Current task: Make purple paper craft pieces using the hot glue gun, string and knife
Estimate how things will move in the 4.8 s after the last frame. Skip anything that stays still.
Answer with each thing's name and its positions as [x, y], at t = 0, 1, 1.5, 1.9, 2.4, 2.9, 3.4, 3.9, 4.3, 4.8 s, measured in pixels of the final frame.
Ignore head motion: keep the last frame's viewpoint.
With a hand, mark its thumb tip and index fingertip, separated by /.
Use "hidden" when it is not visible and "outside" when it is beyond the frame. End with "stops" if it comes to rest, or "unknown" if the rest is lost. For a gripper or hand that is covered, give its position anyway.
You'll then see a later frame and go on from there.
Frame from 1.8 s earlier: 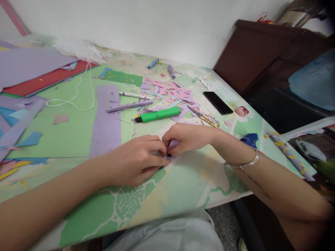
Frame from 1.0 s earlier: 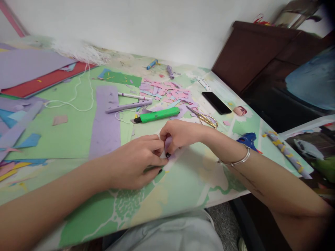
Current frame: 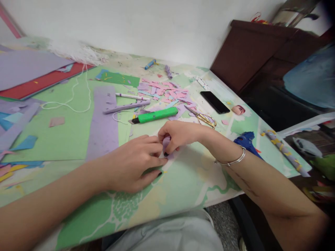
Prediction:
purple fringed paper strip with white string: [166, 144] [181, 137] [182, 109] [175, 145] [164, 147] [169, 138] [170, 141] [165, 156] [167, 155] [172, 148]
blue hot glue gun: [247, 143] [247, 143] [247, 143] [247, 143] [247, 143] [247, 143] [247, 143] [249, 146] [242, 144] [262, 137]
left hand: [159, 170]/[166, 169] [170, 140]/[186, 135] [187, 103]/[179, 108] [178, 116]/[173, 119] [169, 118]/[170, 120] [175, 121]/[185, 123] [175, 129]/[190, 134] [172, 143]/[176, 158] [172, 145]/[178, 158] [174, 140]/[181, 151]
right hand: [169, 154]/[165, 150] [175, 139]/[166, 136] [194, 90]/[185, 97] [176, 113]/[175, 111] [178, 114]/[177, 115] [189, 116]/[186, 114] [201, 112]/[197, 110] [254, 146]/[259, 149] [244, 149]/[249, 150] [265, 145]/[262, 140]

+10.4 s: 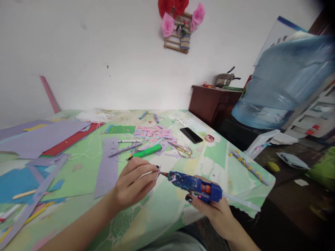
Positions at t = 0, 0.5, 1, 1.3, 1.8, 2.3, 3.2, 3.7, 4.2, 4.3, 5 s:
purple fringed paper strip with white string: [158, 172] [157, 172] [157, 171] [157, 171] [153, 167] [147, 174] [148, 165] [150, 163] stops
blue hot glue gun: [195, 186] [195, 186] [196, 185] [199, 183] [208, 165] [211, 171] stops
left hand: [155, 175]/[159, 178] [155, 175]/[159, 177] [154, 175]/[158, 176] [154, 174]/[159, 176] [151, 166]/[155, 167] [151, 162]/[152, 162] [149, 159]/[149, 158] stops
right hand: [190, 199]/[189, 181] [191, 200]/[191, 180] [192, 199]/[192, 179] [193, 193]/[193, 182] [209, 169]/[213, 168] [156, 166]/[153, 157] [151, 157]/[153, 156] stops

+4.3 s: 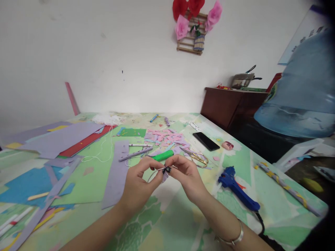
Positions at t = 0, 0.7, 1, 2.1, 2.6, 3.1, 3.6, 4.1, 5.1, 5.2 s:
right hand: [166, 169]/[168, 167] [167, 170]/[168, 167] [167, 169]/[168, 168] [168, 166]/[169, 167] [167, 168]/[168, 167] [166, 169]/[168, 168] [166, 170]/[167, 170] [169, 171]/[167, 172] [170, 167]/[172, 164] [174, 163]/[178, 161]

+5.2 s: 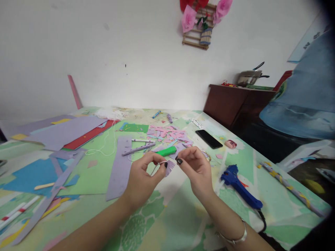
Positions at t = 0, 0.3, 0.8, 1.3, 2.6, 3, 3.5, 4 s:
left hand: [164, 164]/[165, 166] [164, 165]/[165, 167] [166, 165]/[166, 167] [167, 165]/[167, 168] [165, 163]/[165, 165] [168, 165]/[169, 166] [170, 169]/[171, 171] [168, 166]/[169, 170]
right hand: [179, 158]/[183, 157] [180, 157]/[178, 160] [173, 167]/[167, 162] [178, 164]/[172, 164] [186, 155]/[184, 164] [177, 157]/[179, 162] [174, 166]/[174, 164] [174, 164]/[172, 163]

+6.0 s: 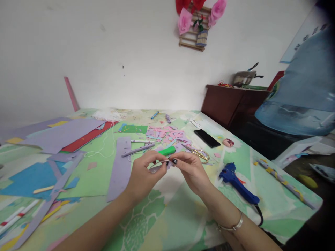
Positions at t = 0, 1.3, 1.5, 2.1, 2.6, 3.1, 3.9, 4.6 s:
right hand: [173, 161]/[172, 158] [174, 164]/[168, 162] [175, 163]/[168, 161] [175, 163]/[168, 163] [175, 164]/[169, 164] [177, 157]/[172, 156] stops

